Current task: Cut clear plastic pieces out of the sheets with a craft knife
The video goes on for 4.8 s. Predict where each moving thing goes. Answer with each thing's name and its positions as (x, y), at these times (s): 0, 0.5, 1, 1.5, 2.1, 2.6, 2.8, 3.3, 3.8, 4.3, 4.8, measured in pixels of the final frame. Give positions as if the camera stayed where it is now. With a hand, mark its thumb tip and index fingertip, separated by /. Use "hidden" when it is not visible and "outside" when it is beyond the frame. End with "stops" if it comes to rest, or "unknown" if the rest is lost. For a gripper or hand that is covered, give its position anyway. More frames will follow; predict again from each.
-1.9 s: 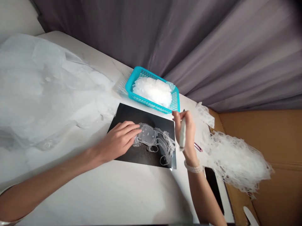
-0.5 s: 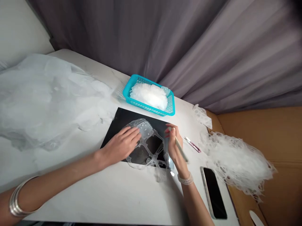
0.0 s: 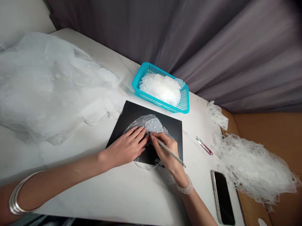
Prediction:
white craft knife: (168, 150) (163, 150) (163, 156) (152, 160) (231, 153) (226, 185) (195, 155) (173, 153) (181, 158) (191, 165) (196, 158)
cut-up clear plastic sheet remnant: (150, 143) (146, 144) (148, 145) (159, 142) (161, 147) (162, 151) (162, 151) (159, 151) (163, 152) (168, 153) (168, 153)
clear plastic piece: (152, 124) (152, 124) (152, 124) (154, 124) (201, 133) (146, 142) (145, 140) (146, 137) (152, 142) (150, 142) (156, 135)
left hand: (145, 147)/(148, 135) (144, 147)/(148, 135) (144, 147)/(148, 135) (143, 145)/(147, 135) (144, 145)/(149, 134) (156, 126)/(160, 130) (156, 139)/(157, 136) (152, 141)/(155, 143) (164, 143)/(163, 144) (159, 135)/(162, 135) (152, 127)/(158, 126)
right hand: (152, 136)/(149, 135) (152, 135)/(148, 138) (153, 138)/(148, 136) (147, 138)/(141, 133) (214, 137)/(219, 133) (208, 163)/(170, 141) (182, 135)/(174, 142) (160, 141)/(166, 147) unknown

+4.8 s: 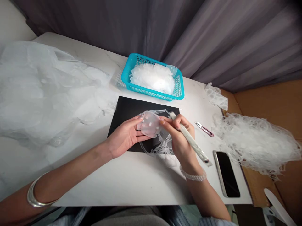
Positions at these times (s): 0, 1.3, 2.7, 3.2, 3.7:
white craft knife: (190, 139) (188, 117) outside (265, 159) (203, 154)
cut-up clear plastic sheet remnant: (159, 141) (159, 141) outside hidden hidden
clear plastic piece: (150, 124) (154, 108) hidden hidden hidden
left hand: (144, 117)/(152, 116) (136, 111)/(148, 115) unknown
right hand: (162, 122)/(177, 130) (164, 101)/(177, 108) outside (254, 141)/(259, 146) (192, 136)/(194, 143)

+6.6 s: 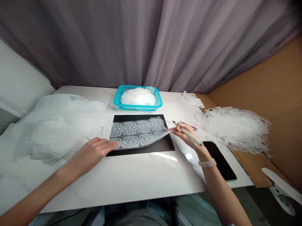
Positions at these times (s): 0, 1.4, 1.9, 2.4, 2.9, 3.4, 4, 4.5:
white craft knife: hidden (158, 117) (156, 117) (154, 118) (146, 127) (121, 181) (157, 173) (258, 148)
clear molded plastic sheet: (138, 134) (145, 119) (144, 120) (143, 119) (143, 125) (137, 138) stops
left hand: (103, 144)/(118, 142) (122, 133)/(127, 127) (125, 143)/(128, 135) (125, 142)/(127, 141) (107, 143)/(107, 144) (103, 160)/(104, 161) (128, 160)/(131, 158) (130, 158)/(134, 157)

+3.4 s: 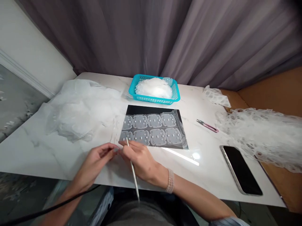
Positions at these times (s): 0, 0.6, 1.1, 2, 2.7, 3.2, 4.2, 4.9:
white craft knife: (133, 170) (170, 170) outside (226, 146) (194, 124) (215, 131) (180, 143) (173, 150)
left hand: (117, 147)/(117, 148) (140, 151)/(143, 149) (142, 150)/(145, 148) (158, 149)/(165, 147) (163, 145)/(171, 138) (165, 140)/(171, 133) (165, 139)/(168, 134) (165, 140)/(168, 133)
right hand: (123, 154)/(125, 160) (165, 148)/(165, 156) (300, 142)/outside (209, 133)/(221, 140) (182, 126)/(191, 123) (208, 119)/(197, 122) (171, 133)/(168, 132) (169, 135)/(165, 127)

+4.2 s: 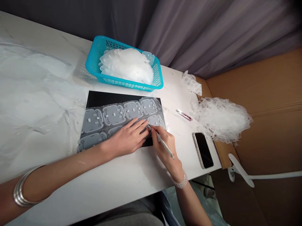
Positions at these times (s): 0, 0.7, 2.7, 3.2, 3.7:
white craft knife: (162, 142) (154, 149) hidden (179, 158) (169, 166)
clear plastic piece: (155, 122) (155, 122) (144, 131) (138, 123) (99, 39)
left hand: (146, 138)/(148, 130) (145, 139)/(148, 129) (139, 122)/(156, 122) (139, 124)/(142, 118) (101, 47)/(102, 31)
right hand: (153, 132)/(149, 130) (150, 132)/(145, 122) unknown

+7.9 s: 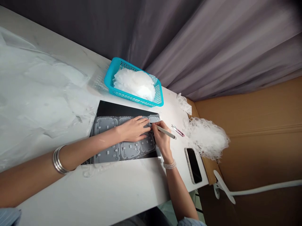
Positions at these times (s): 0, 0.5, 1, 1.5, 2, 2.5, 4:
white craft knife: (164, 131) (160, 137) (180, 134) (200, 131) (199, 130) (178, 129) (190, 140)
clear plastic piece: (154, 119) (154, 119) (154, 119) (174, 124) (155, 123) (157, 122) (152, 121)
left hand: (146, 135)/(149, 129) (146, 136)/(150, 126) (144, 133)/(149, 126) (145, 133)/(151, 125) (158, 122)/(154, 123) (157, 121)/(155, 116) (166, 113)/(155, 112)

